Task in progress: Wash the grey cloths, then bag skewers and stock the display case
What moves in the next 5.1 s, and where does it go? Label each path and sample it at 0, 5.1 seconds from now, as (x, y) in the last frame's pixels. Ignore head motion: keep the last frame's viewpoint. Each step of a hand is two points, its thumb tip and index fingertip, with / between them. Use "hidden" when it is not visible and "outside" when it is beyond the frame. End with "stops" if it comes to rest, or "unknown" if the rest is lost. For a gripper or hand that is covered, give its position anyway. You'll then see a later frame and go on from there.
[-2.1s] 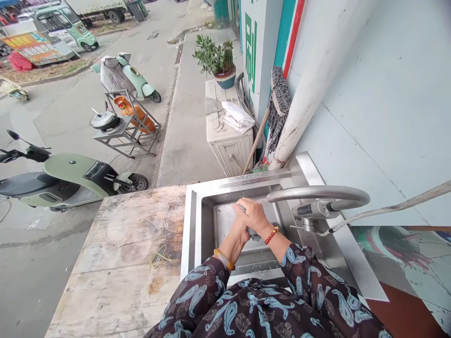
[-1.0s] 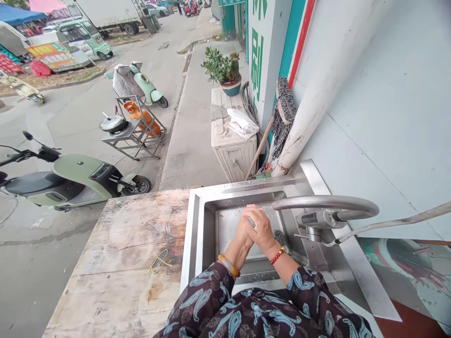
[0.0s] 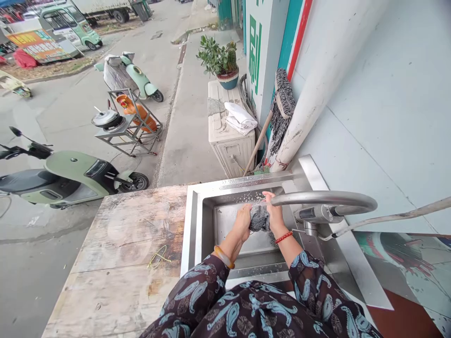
right hand: (268, 195)/(262, 195) (266, 206)/(262, 197)

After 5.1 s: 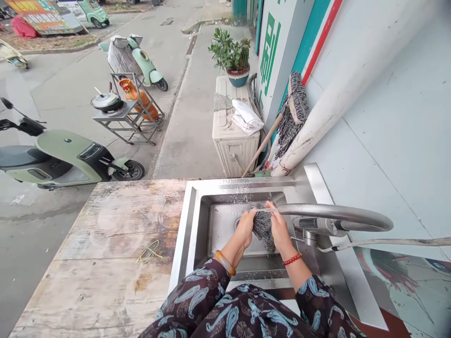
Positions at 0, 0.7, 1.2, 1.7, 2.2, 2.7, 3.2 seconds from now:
grey cloth: (262, 225) (250, 231) (257, 225) (253, 220) (253, 215) (262, 221) (250, 221)
right hand: (268, 210)/(264, 201) (252, 246)/(244, 240) (262, 210)/(258, 207) (255, 206)/(250, 203) (259, 220)/(259, 208) (269, 217)/(267, 219) (266, 220)/(267, 218)

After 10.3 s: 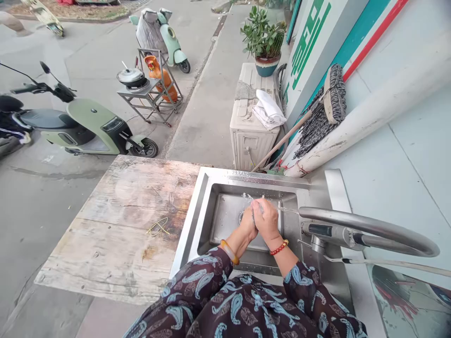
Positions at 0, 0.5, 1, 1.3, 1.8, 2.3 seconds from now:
grey cloth: (256, 214) (261, 214) (257, 211) (258, 214) (260, 234) (244, 233)
right hand: (256, 202)/(253, 206) (273, 203)/(267, 194) (250, 202)/(250, 208) (268, 199)/(262, 201) (262, 223)/(258, 221) (279, 239)/(278, 236)

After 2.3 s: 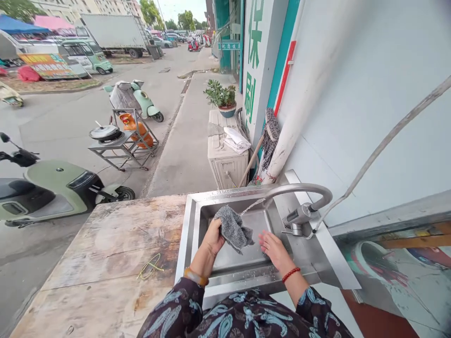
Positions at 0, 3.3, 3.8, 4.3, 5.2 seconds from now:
grey cloth: (233, 228) (251, 231) (247, 222) (243, 232) (246, 264)
left hand: (230, 224)/(230, 218) (250, 236)/(256, 223) (253, 224)/(249, 218) (245, 232)/(240, 223) (239, 250)/(255, 247)

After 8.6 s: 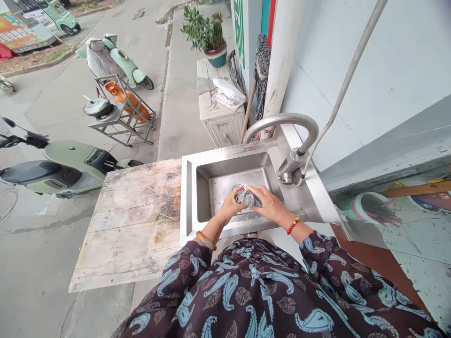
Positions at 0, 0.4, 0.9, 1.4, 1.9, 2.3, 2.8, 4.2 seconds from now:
grey cloth: (247, 198) (276, 212) (216, 221) (212, 233) (182, 240) (184, 198) (177, 193) (227, 170)
left hand: (249, 204)/(244, 188) (212, 215)/(211, 213) (203, 233)/(202, 230) (199, 236)/(211, 223) (159, 264)/(165, 257) (137, 270)/(148, 264) (126, 284)/(138, 278) (183, 211)/(174, 205)
right hand: (254, 205)/(247, 187) (281, 219)/(276, 205) (219, 216)/(214, 211) (216, 225)/(211, 222) (187, 259)/(181, 248) (174, 217)/(173, 205) (170, 207)/(169, 203) (228, 168)/(234, 165)

